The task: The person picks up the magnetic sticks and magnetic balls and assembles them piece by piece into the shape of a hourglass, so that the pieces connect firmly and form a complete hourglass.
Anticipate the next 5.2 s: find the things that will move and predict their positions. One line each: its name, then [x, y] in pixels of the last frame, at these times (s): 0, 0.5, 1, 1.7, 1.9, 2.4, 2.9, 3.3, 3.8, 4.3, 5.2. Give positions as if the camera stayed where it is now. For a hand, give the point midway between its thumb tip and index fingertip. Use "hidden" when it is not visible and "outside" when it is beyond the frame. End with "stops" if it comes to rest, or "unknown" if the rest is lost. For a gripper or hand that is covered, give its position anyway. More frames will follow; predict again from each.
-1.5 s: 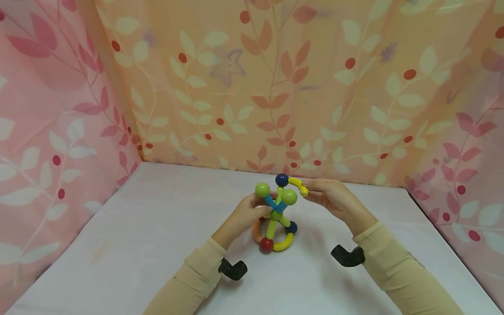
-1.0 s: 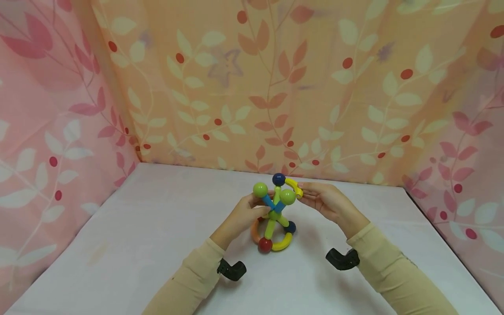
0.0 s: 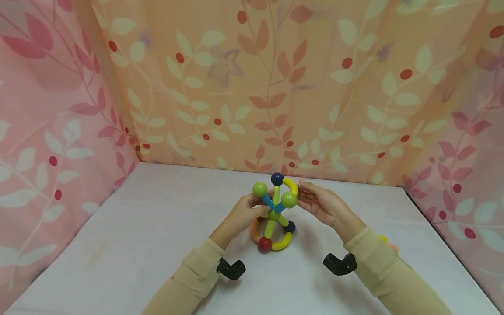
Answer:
yellow curved magnetic stick: [292, 186] [292, 184] [291, 183] [291, 183] [288, 181] stops
right hand: [297, 186] [292, 225] [289, 219] [288, 221] [287, 218] [287, 211] [287, 205] [285, 206] [321, 206] [366, 218] [369, 234]

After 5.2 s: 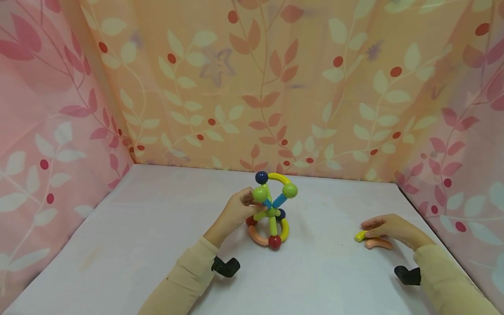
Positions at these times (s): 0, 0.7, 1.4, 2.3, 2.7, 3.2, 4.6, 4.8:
yellow curved magnetic stick: [366, 234] [356, 231] [300, 224] [286, 211] [282, 206] [280, 206] stops
right hand: [363, 231] [356, 232] [299, 225] [283, 211] [282, 205] stops

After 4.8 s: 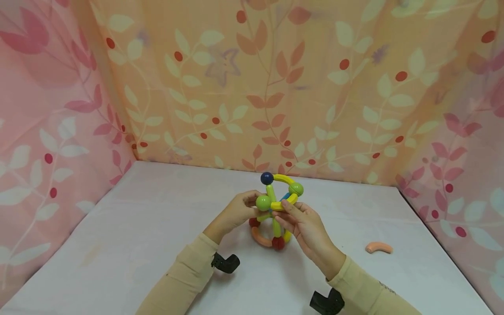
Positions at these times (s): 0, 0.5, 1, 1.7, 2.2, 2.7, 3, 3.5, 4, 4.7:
colorful magnetic stick-and-ball hourglass assembly: [275, 214] [276, 213] [277, 214] [277, 213] [275, 214] [280, 212] [281, 213] [283, 213] stops
yellow curved magnetic stick: [284, 179] [285, 178] [285, 179] [284, 179] [275, 178] [271, 180] stops
yellow curved magnetic stick: [286, 204] [287, 204] [287, 204] [288, 203] [293, 199] [300, 193] [300, 192] [303, 193] [303, 188] [302, 186]
left hand: [268, 208] [269, 209] [267, 205] [263, 193] [260, 192] [261, 194] [262, 192] [264, 192] stops
right hand: [283, 204] [284, 204] [291, 212] [284, 238] [287, 235] [294, 228] [293, 227] [293, 226] [295, 224] [292, 218]

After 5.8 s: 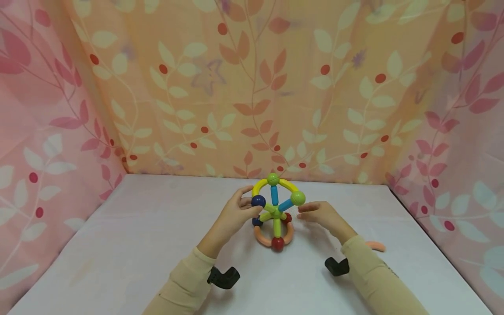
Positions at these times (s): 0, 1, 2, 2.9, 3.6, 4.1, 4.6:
peach curved magnetic stick: [374, 245] [372, 244] [320, 244] [294, 220] [289, 215] [280, 207] [280, 208]
right hand: [298, 214] [367, 237] [317, 240] [291, 215] [285, 211] [280, 206] [279, 206]

